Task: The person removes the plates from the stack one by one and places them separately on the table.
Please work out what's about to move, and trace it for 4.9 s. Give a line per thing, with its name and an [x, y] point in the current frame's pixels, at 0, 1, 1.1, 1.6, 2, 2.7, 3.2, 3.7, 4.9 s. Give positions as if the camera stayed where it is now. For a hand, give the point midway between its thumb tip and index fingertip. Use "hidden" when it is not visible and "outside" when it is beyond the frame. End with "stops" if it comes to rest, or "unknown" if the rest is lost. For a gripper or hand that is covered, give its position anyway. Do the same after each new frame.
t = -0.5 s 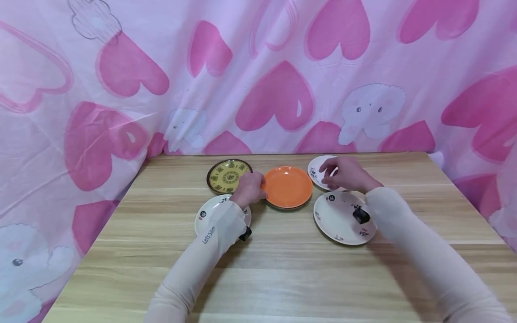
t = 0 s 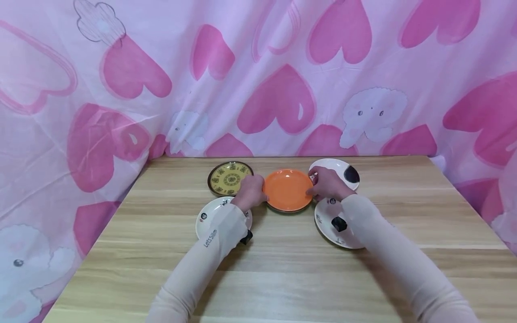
orange plate: [288, 189] [289, 189] [290, 188] [293, 189] [299, 190] [299, 207] [296, 225] [291, 235] [285, 242]
right hand: [309, 186] [309, 188] [309, 188] [313, 185] [320, 186] [320, 201] [313, 214] [307, 220] [302, 228]

